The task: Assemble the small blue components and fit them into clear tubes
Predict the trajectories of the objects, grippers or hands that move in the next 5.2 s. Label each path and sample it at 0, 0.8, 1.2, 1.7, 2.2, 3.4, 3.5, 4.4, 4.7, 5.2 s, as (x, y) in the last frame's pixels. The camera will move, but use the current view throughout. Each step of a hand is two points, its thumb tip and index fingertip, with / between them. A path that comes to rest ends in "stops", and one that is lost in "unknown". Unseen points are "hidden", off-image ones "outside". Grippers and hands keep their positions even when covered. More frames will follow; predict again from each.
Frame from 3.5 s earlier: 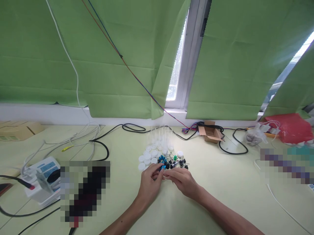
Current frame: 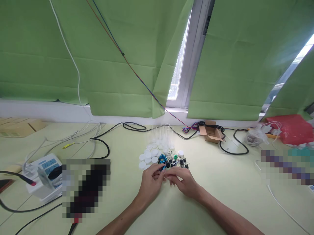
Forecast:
right hand: (170, 176)/(164, 177) (171, 173)/(171, 180) (172, 174)/(165, 173) (171, 174)/(169, 174) (172, 174)/(171, 179) (172, 179)/(161, 179) (172, 179)/(160, 179) (167, 182)/(165, 181) (167, 183)/(167, 182) (168, 181)/(167, 182)

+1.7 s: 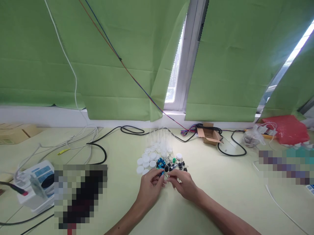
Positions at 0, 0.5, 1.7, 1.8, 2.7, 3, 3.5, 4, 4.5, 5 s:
left hand: (165, 175)/(168, 171) (165, 174)/(167, 171) (162, 172)/(165, 164) (162, 172)/(165, 165) (163, 175)/(165, 168) stops
right hand: (170, 178)/(168, 179) (170, 178)/(170, 184) (170, 183)/(159, 184) (170, 183)/(159, 184) (166, 187)/(164, 186) (166, 188)/(166, 187) (167, 186)/(166, 187) (168, 185)/(164, 184) (169, 184)/(163, 185) (171, 183)/(165, 182)

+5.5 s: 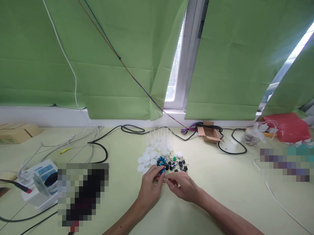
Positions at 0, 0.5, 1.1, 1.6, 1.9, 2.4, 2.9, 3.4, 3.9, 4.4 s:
left hand: (165, 173)/(168, 167) (165, 174)/(168, 168) (164, 172)/(166, 167) (162, 171)/(163, 168) (163, 171)/(165, 166) (164, 173)/(166, 171) (163, 170)/(164, 169) (162, 169)/(164, 168) (158, 164)/(156, 163) (158, 164)/(156, 163)
right hand: (169, 182)/(166, 182) (170, 179)/(166, 179) (172, 173)/(169, 172) (174, 169)/(171, 171) (174, 169)/(170, 170) (175, 167)/(174, 173) (171, 170)/(168, 170) (172, 169)/(169, 172) (169, 176)/(172, 181) (170, 175)/(173, 180)

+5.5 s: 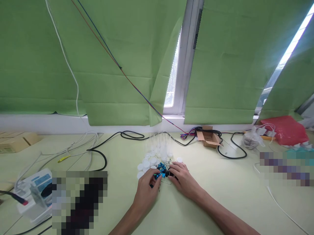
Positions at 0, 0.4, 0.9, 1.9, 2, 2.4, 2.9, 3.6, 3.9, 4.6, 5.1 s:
small black component with wire leads: hidden hidden hidden hidden (171, 174) (168, 177) (168, 177) (167, 178) stops
left hand: (162, 175)/(162, 174) (163, 176)/(163, 173) (157, 168)/(158, 169) (160, 173)/(162, 175) (161, 174)/(163, 174) (162, 176)/(166, 174) stops
right hand: (170, 176)/(167, 172) (170, 176)/(168, 172) (173, 171)/(170, 166) (173, 171)/(169, 170) (173, 172)/(168, 169) (170, 179)/(165, 177) (170, 180)/(163, 179) stops

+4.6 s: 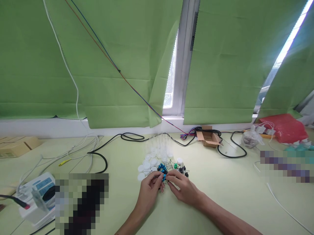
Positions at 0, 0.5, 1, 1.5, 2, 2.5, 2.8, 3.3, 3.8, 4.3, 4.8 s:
right hand: (170, 183)/(164, 182) (171, 183)/(164, 181) (171, 181)/(165, 179) (171, 181)/(164, 178) (171, 180)/(165, 178) (170, 178)/(166, 178) (169, 179)/(164, 175) (169, 179)/(168, 180) (169, 176)/(168, 181) (169, 174)/(168, 176) (167, 178)/(166, 175)

